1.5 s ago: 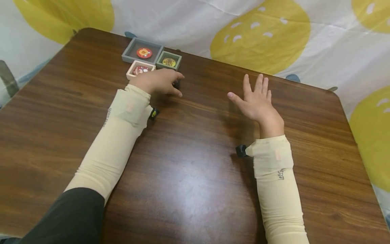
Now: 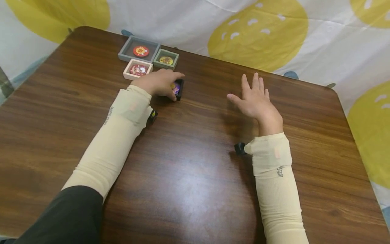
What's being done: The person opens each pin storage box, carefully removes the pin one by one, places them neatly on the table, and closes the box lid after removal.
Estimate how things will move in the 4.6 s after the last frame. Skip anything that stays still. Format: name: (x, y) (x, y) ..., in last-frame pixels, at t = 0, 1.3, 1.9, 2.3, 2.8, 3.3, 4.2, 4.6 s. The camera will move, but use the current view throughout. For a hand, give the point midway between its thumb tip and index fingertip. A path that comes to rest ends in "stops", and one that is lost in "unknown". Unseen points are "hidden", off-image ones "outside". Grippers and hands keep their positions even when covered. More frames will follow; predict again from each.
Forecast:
black square pin box with clear windows: (177, 89) (190, 80) (195, 82) (196, 82) (197, 82) (199, 79) (215, 96) (218, 94)
round purple pin with yellow cartoon: (176, 89) (188, 80) (194, 83) hidden hidden hidden hidden hidden
left hand: (179, 90) (191, 79) (196, 82) (196, 83) (196, 80) (196, 77) (213, 94) (215, 94)
right hand: (230, 87) (232, 96) (230, 97) (230, 97) (229, 97) (229, 97) (219, 93) (220, 94)

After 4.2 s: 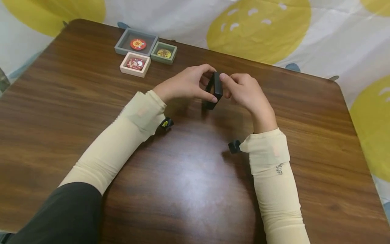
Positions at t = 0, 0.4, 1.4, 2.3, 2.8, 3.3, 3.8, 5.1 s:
right hand: (218, 87) (219, 88) (217, 89) (214, 83) (213, 87) (211, 93) (211, 91) (216, 80)

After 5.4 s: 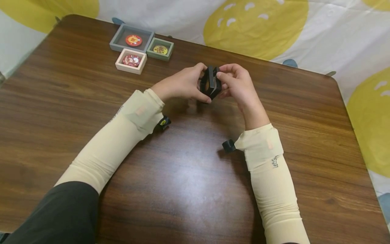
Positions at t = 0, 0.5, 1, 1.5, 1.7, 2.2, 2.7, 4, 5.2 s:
right hand: (214, 76) (215, 75) (217, 75) (217, 77) (218, 76) (219, 77) (221, 80) (223, 85) (213, 87)

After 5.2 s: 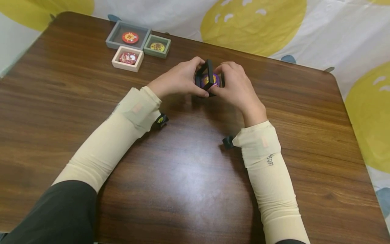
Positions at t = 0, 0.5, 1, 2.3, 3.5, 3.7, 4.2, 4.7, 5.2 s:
round purple pin with yellow cartoon: (211, 81) (216, 74) (224, 65) (232, 66) (228, 66) stops
right hand: (210, 84) (213, 81) (218, 72) (225, 70) (221, 70) stops

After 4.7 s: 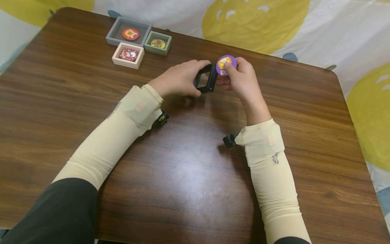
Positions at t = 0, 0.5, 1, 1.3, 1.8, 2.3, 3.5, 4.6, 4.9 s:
round purple pin with yellow cartoon: (226, 65) (229, 65) (231, 66) (239, 69) (254, 71) (269, 77) (262, 88) stops
right hand: (220, 69) (223, 70) (224, 70) (233, 73) (247, 76) (261, 82) (254, 91) (257, 79) (231, 71)

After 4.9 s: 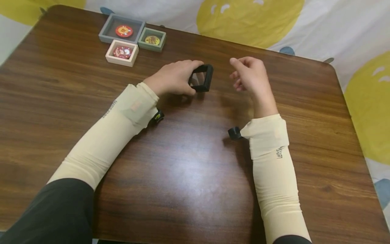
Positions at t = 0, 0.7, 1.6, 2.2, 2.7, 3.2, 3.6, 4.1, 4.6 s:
black square pin box with clear windows: (200, 78) (201, 79) (203, 78) (191, 70) (187, 68) (192, 71) (191, 72) (189, 71) (167, 57)
left hand: (196, 81) (197, 81) (199, 80) (186, 74) (182, 71) (185, 73) (187, 75) (186, 74) (167, 59)
right hand: (226, 67) (207, 74) (204, 74) (206, 72) (197, 74) (197, 79) (196, 78) stops

